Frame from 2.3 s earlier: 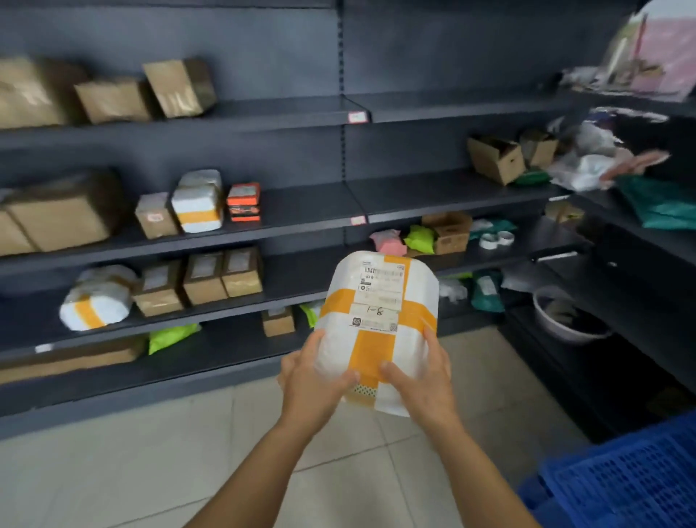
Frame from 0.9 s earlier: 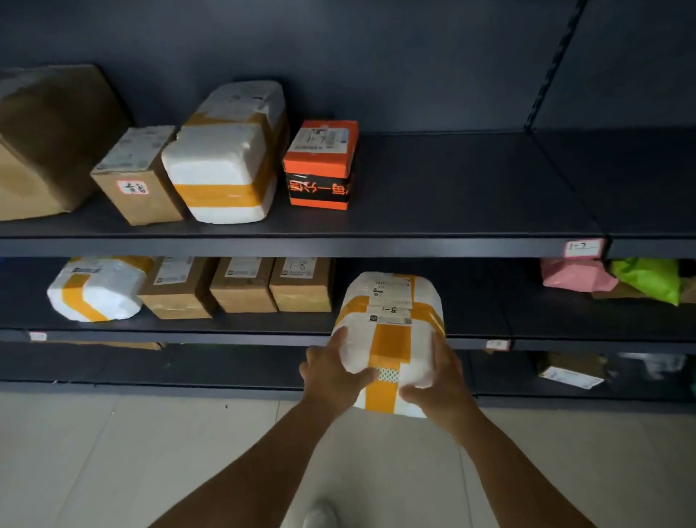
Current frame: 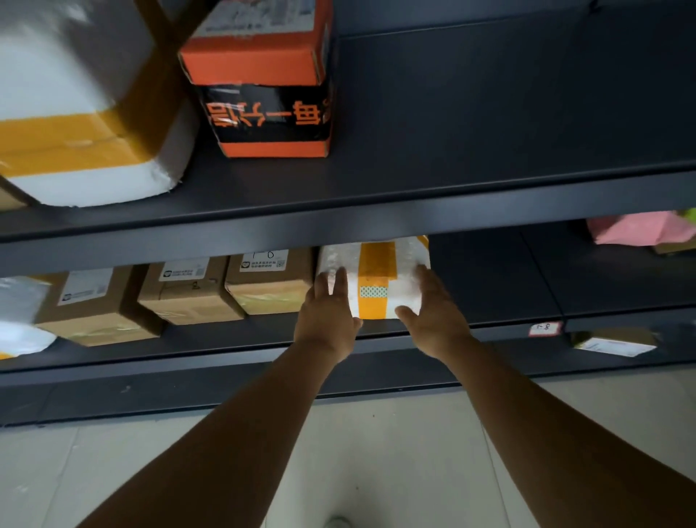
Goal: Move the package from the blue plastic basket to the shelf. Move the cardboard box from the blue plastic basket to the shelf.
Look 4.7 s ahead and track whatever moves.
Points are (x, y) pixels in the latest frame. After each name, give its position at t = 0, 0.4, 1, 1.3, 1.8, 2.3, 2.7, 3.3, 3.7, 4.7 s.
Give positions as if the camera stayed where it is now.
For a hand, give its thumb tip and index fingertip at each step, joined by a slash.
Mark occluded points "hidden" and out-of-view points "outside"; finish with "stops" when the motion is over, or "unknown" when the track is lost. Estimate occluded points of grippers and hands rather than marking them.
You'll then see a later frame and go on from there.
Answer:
left hand: (360, 313)/(340, 260) (397, 417)/(375, 330) unknown
right hand: (398, 304)/(421, 261) (430, 427)/(458, 330) unknown

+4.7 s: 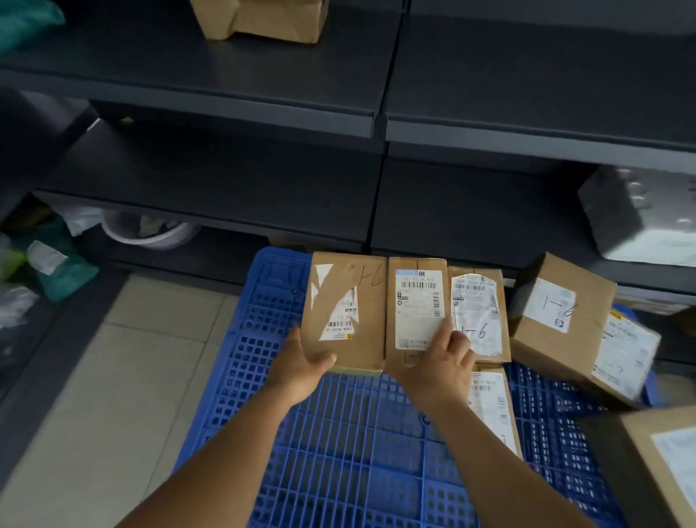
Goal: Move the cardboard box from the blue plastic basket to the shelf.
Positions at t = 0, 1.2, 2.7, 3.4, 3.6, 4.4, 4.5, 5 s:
cardboard box with torn label: (346, 312) (173, 416) hidden hidden hidden hidden hidden hidden
narrow cardboard box with long label: (418, 310) (312, 349) hidden hidden hidden hidden hidden hidden
left hand: (333, 351)/(297, 321) (132, 516)/(72, 459) unknown
right hand: (385, 356)/(455, 315) (346, 391)/(335, 352) unknown

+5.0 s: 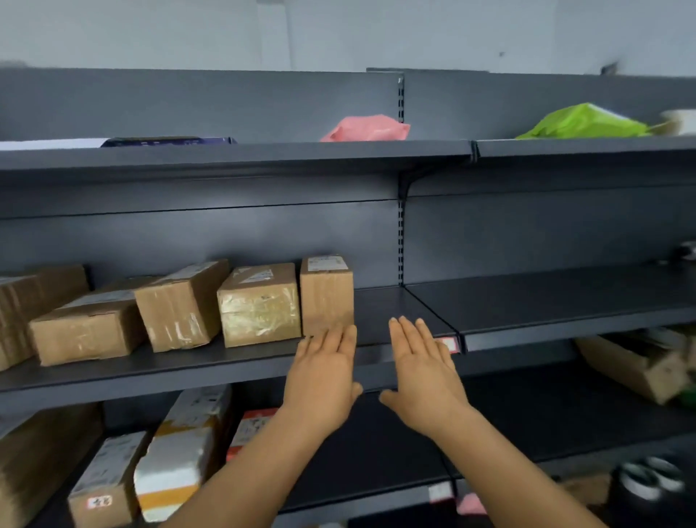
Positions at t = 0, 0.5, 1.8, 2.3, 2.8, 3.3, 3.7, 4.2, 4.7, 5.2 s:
left hand: (363, 372)/(353, 310) outside/(481, 493) unknown
right hand: (379, 381)/(398, 308) outside/(561, 524) unknown

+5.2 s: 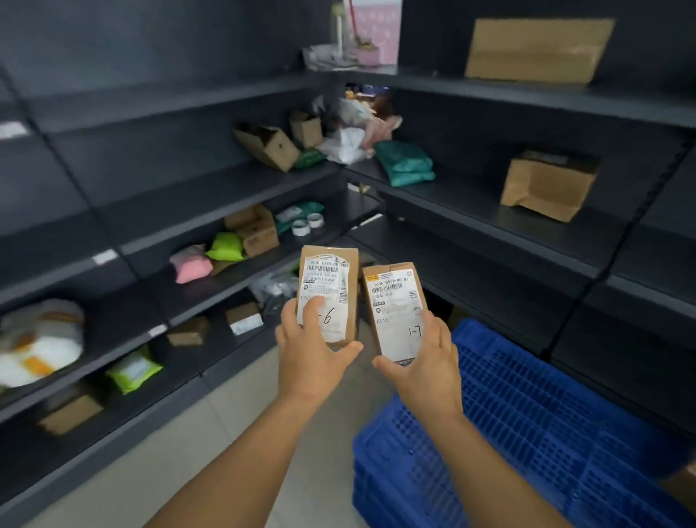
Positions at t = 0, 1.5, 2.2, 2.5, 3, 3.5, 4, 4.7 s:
small cardboard box marked 1-6: (327, 294) outside outside outside stops
small cardboard box marked 1-7: (396, 312) (28, 180) (30, 194) (27, 210) outside outside stops
left hand: (359, 340)/(320, 296) outside outside outside outside outside outside (109, 297)/(104, 258)
right hand: (376, 355)/(422, 305) (5, 204)/(34, 162) (3, 210)/(33, 175) outside/(26, 193) outside outside outside/(4, 241) (130, 307)/(148, 259)

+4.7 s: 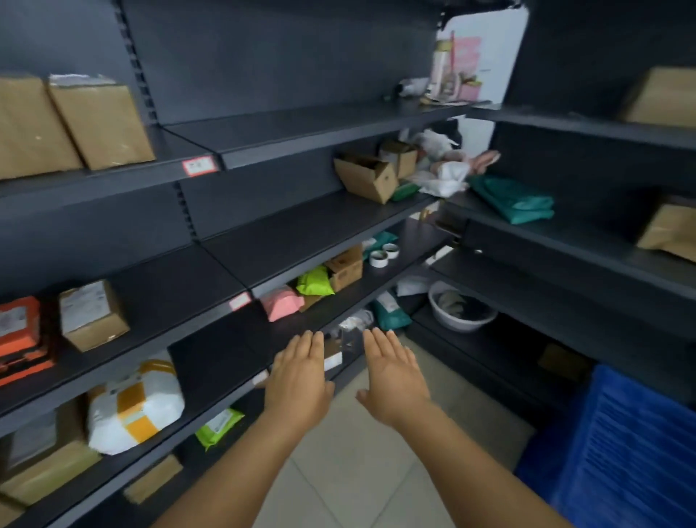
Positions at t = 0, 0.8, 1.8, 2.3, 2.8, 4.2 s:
left hand: (336, 369)/(318, 319) outside outside outside outside outside
right hand: (358, 380)/(368, 320) outside outside outside outside outside

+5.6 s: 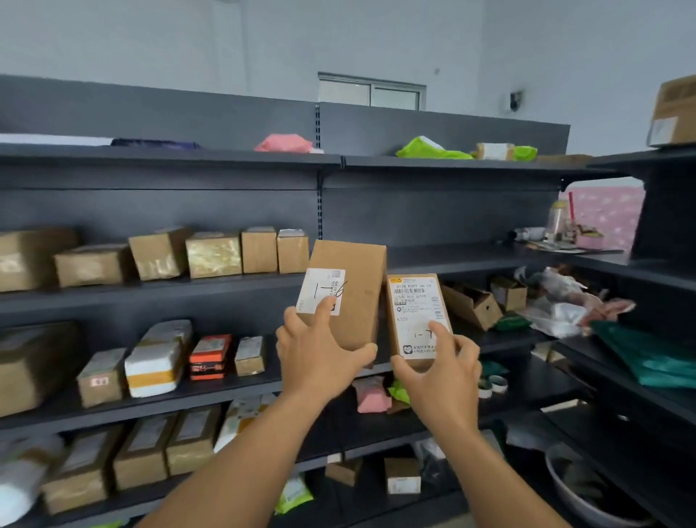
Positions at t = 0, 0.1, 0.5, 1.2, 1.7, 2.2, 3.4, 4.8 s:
cardboard box with small square label: (344, 294) (340, 278) (354, 235) (336, 250) (329, 250) (329, 250) (329, 250) hidden
small cardboard box with yellow-cornered label: (419, 318) (408, 304) (401, 262) (376, 261) (370, 269) (332, 330) (282, 339) hidden
left hand: (372, 341)/(331, 292) (365, 320)/(326, 276) (372, 260)/(346, 233) (342, 251)/(333, 232) (352, 278)/(353, 253) (331, 355)/(324, 333) (288, 360)/(290, 338) outside
right hand: (396, 353)/(434, 317) (388, 336)/(422, 304) (388, 283)/(412, 261) (367, 276)/(387, 259) (358, 285)/(380, 270) (334, 346)/(345, 332) (296, 362)/(305, 340) outside

